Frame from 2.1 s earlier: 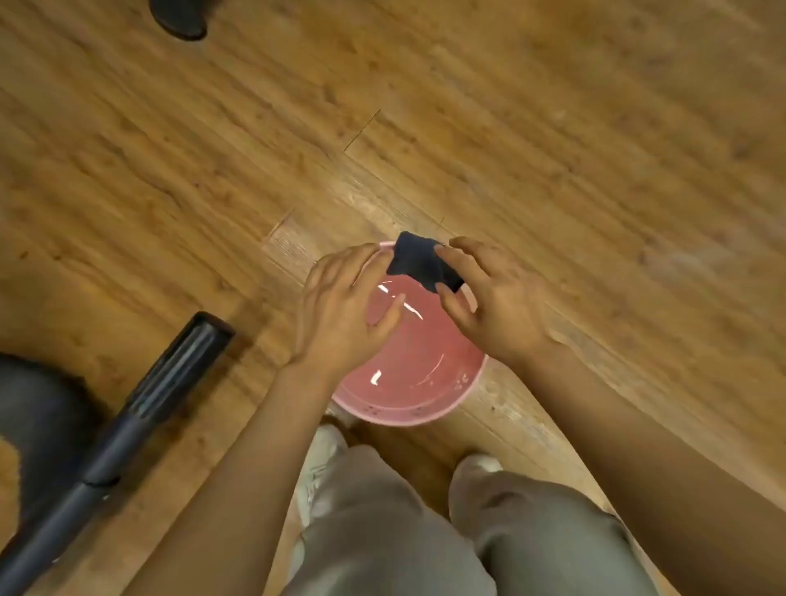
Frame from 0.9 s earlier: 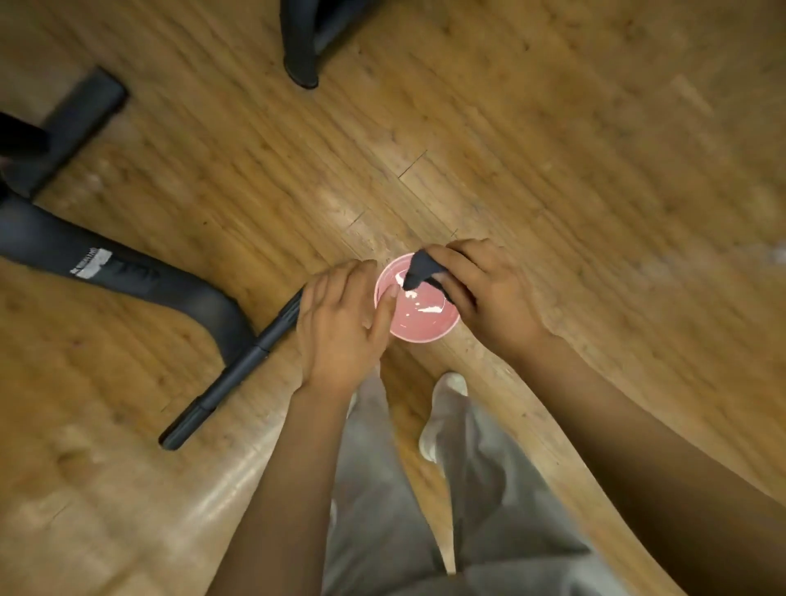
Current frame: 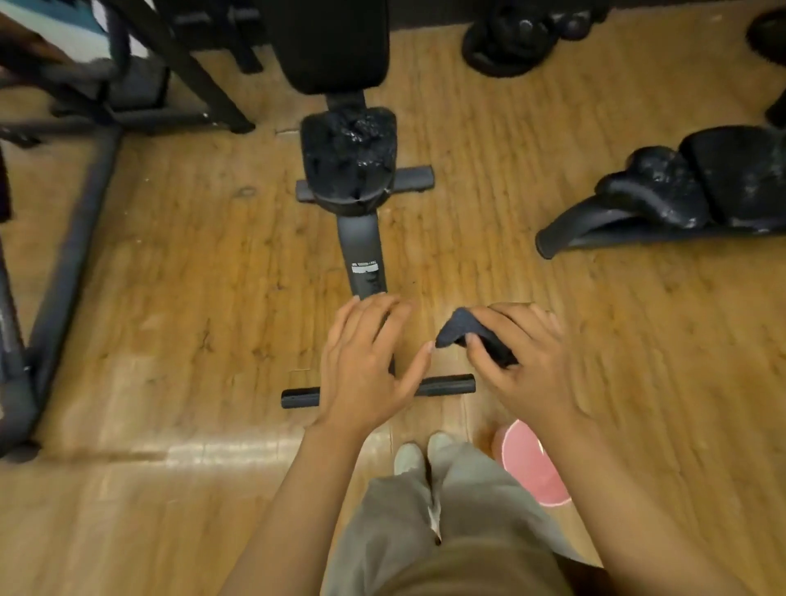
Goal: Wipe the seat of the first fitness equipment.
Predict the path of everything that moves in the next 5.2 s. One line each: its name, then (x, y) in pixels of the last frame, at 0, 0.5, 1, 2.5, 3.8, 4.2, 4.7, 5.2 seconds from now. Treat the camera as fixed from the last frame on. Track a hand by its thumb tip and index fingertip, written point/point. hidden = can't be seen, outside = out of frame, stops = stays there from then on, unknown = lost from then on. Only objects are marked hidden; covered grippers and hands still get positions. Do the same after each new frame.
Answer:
dark blue-gray sponge cloth: (470, 332) (279, 271) (57, 264) (271, 101) (293, 114) (298, 113) (309, 114) (299, 114)
left hand: (424, 337)/(407, 306) (242, 295)/(223, 268) (9, 282)/(10, 256) (229, 107)/(238, 104) (287, 138)/(286, 129) stops
right hand: (478, 329)/(474, 312) (273, 269)/(271, 250) (42, 260)/(59, 243) (267, 99)/(270, 91) (295, 119)/(293, 113) (303, 118)/(299, 112) (312, 114)/(310, 107) (303, 119)/(297, 113)

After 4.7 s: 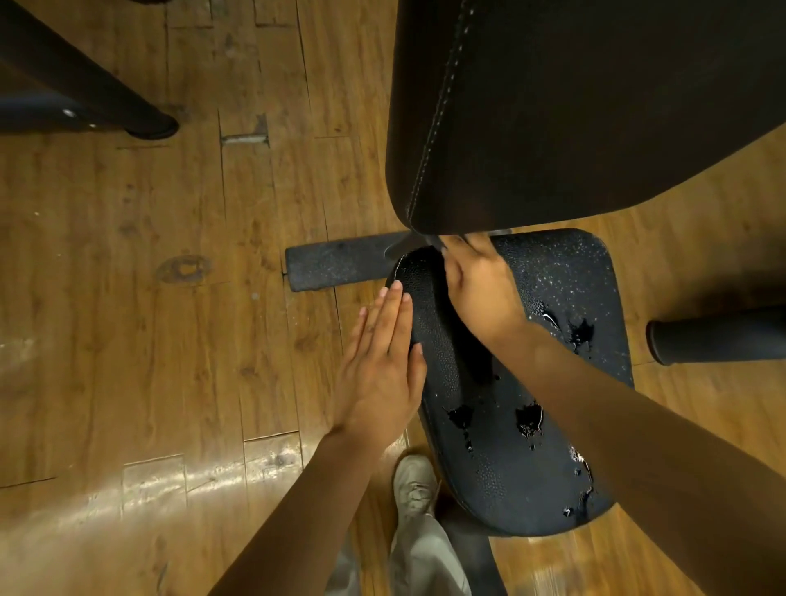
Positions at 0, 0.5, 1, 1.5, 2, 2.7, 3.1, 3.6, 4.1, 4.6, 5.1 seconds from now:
dark blue-gray sponge cloth: (437, 245) (417, 249) (418, 261) (475, 289) (481, 261) (542, 242) (495, 249) (554, 260) (567, 295) (597, 304) (598, 310)
left hand: (412, 340)/(398, 293) (413, 340)/(398, 295) (413, 340)/(397, 295) (436, 328)/(415, 285) (439, 324)/(419, 282) (441, 325)/(421, 282) (443, 323)/(419, 281) (483, 317)/(463, 273) (484, 318)/(463, 274) (479, 318)/(461, 273) (477, 317)/(462, 274)
right hand: (453, 254)/(439, 227) (434, 270)/(411, 245) (416, 291)/(403, 257) (467, 309)/(459, 277) (475, 284)/(466, 255) (539, 266)/(536, 226) (500, 268)/(491, 238) (542, 275)/(545, 238) (560, 312)/(558, 278) (592, 321)/(588, 290) (595, 333)/(595, 297)

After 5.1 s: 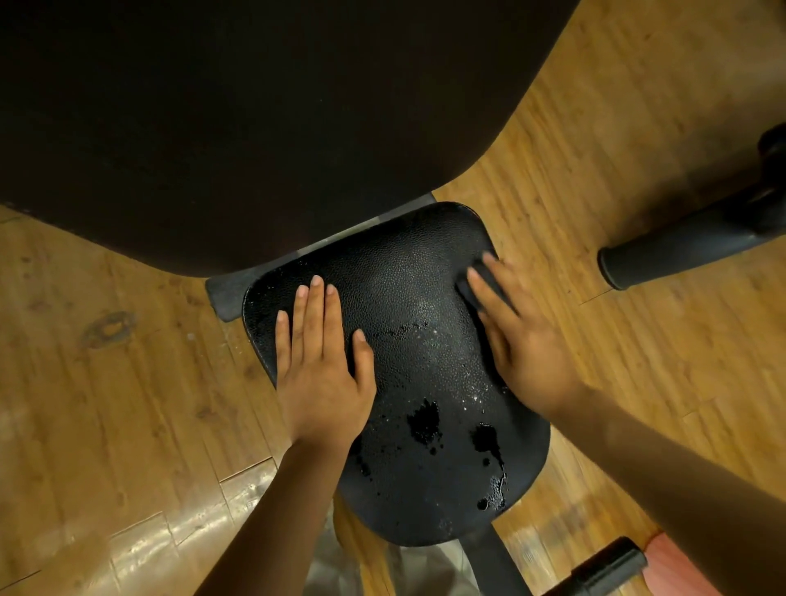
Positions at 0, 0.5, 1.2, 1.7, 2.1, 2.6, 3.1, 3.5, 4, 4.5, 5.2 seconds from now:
dark blue-gray sponge cloth: (479, 284) (459, 205) (466, 212) (487, 280) (532, 429) (513, 421) (494, 327) (484, 433) (466, 466) (440, 279) (415, 265)
left hand: (349, 329)/(320, 287) (349, 329)/(321, 288) (388, 345)/(363, 300) (390, 344)/(364, 299) (391, 343)/(365, 298) (390, 346)/(365, 298) (390, 356)/(367, 303) (382, 381)/(363, 328) (376, 385)/(362, 330) (375, 383)/(359, 330) (367, 386)/(348, 333)
right hand: (481, 310)/(474, 271) (455, 219)/(453, 188) (459, 231)/(462, 194) (481, 299)/(478, 259) (517, 461)/(514, 411) (505, 450)/(501, 407) (489, 345)/(490, 305) (475, 457)/(464, 418) (463, 494)/(455, 449) (435, 298)/(438, 257) (414, 280)/(414, 242)

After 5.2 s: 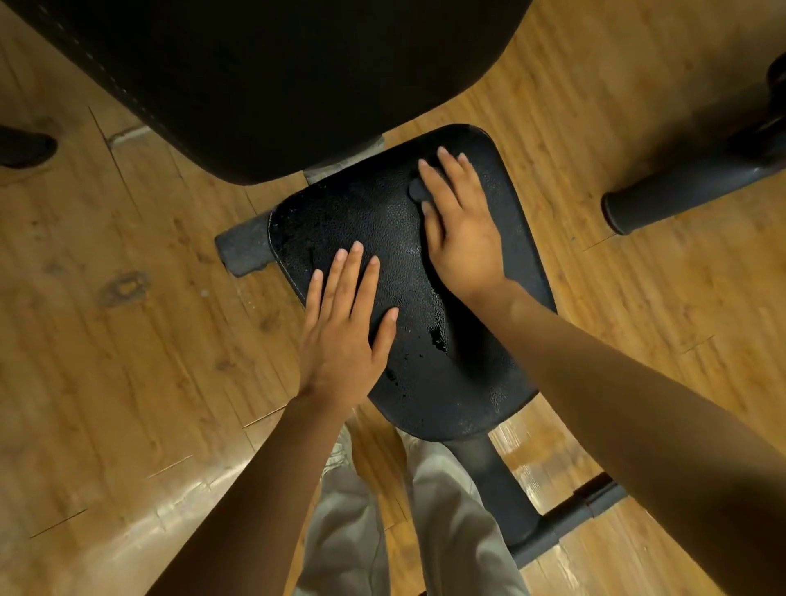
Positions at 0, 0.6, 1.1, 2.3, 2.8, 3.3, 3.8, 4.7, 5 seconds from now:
dark blue-gray sponge cloth: (429, 187) (439, 296) (452, 377) (389, 232) (383, 356) (374, 375) (316, 249) (294, 262) (276, 224)
left hand: (389, 301)/(367, 254) (380, 306)/(362, 259) (375, 311)/(359, 262) (347, 323)/(339, 273) (330, 324)/(324, 274) (312, 318)/(308, 267) (311, 320)/(283, 270) (312, 323)/(284, 282) (313, 325)/(281, 282)
right hand: (428, 201)/(427, 164) (432, 317)/(427, 278) (451, 408)/(430, 375) (388, 249)/(385, 213) (385, 379)/(368, 349) (380, 402)/(352, 376) (326, 270)/(308, 233) (298, 289)/(280, 256) (293, 257)/(264, 234)

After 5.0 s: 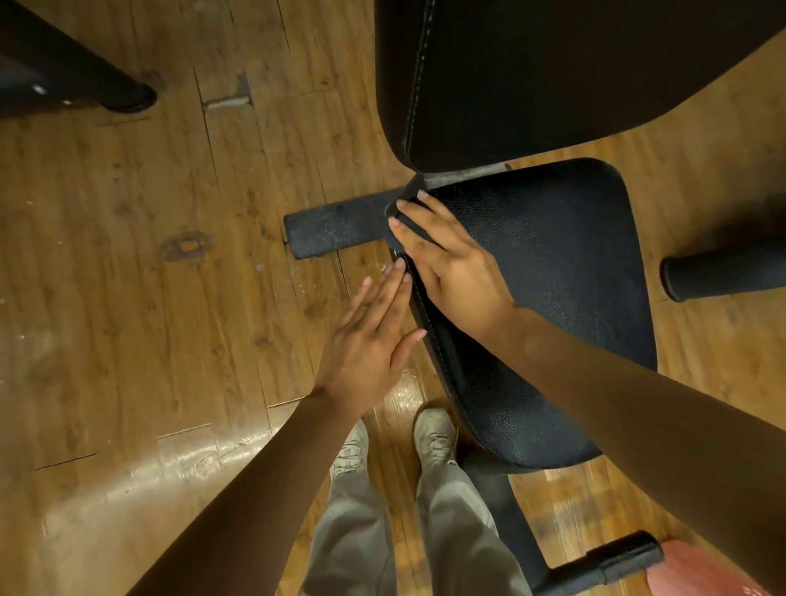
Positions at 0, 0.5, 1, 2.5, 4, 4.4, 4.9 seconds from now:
dark blue-gray sponge cloth: (409, 214) (411, 207) (427, 190) (457, 275) (422, 281) (404, 285) (407, 297)
left hand: (417, 319)/(397, 270) (418, 318)/(404, 266) (417, 316)/(406, 265) (407, 306)/(409, 253) (387, 255)/(425, 210) (391, 237)/(418, 207) (398, 231)/(415, 207)
right hand: (415, 249)/(396, 221) (410, 236)/(400, 205) (430, 223)/(416, 188) (452, 300)/(449, 256) (415, 275)/(448, 257) (399, 265)/(395, 252) (411, 291)/(396, 266)

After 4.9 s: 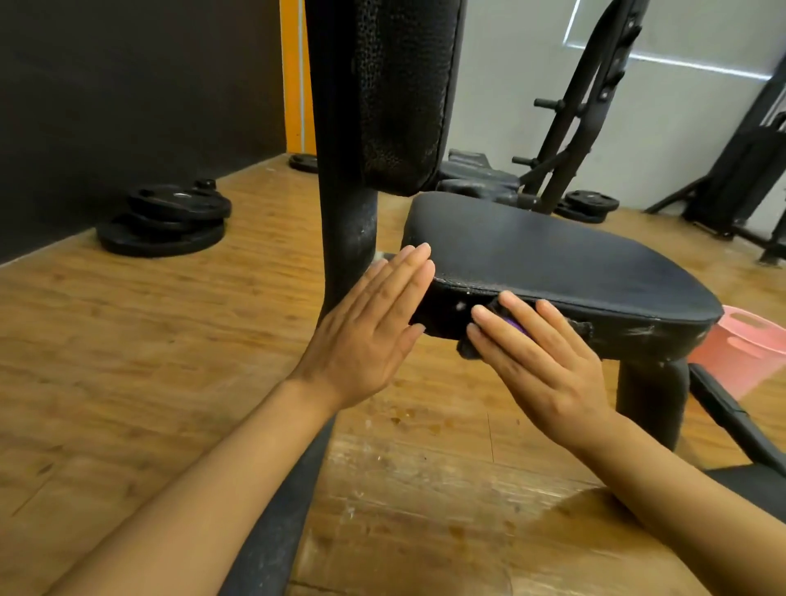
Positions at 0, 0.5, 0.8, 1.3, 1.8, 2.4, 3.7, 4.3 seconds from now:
dark blue-gray sponge cloth: (516, 326) (532, 322) (478, 306) (465, 276) (492, 291) (525, 294) (669, 328) (685, 328)
left hand: (419, 314)/(422, 255) (420, 315)/(421, 255) (419, 313)/(420, 253) (418, 310)/(408, 247) (417, 309)/(413, 254) (446, 316)/(433, 259) (540, 328)/(544, 281) (546, 326)/(545, 283)
right hand: (496, 338)/(477, 313) (517, 323)/(521, 284) (465, 318)/(456, 281) (427, 283)/(429, 242) (456, 304)/(453, 261) (486, 306)/(489, 263) (653, 335)/(660, 300) (657, 340)/(679, 312)

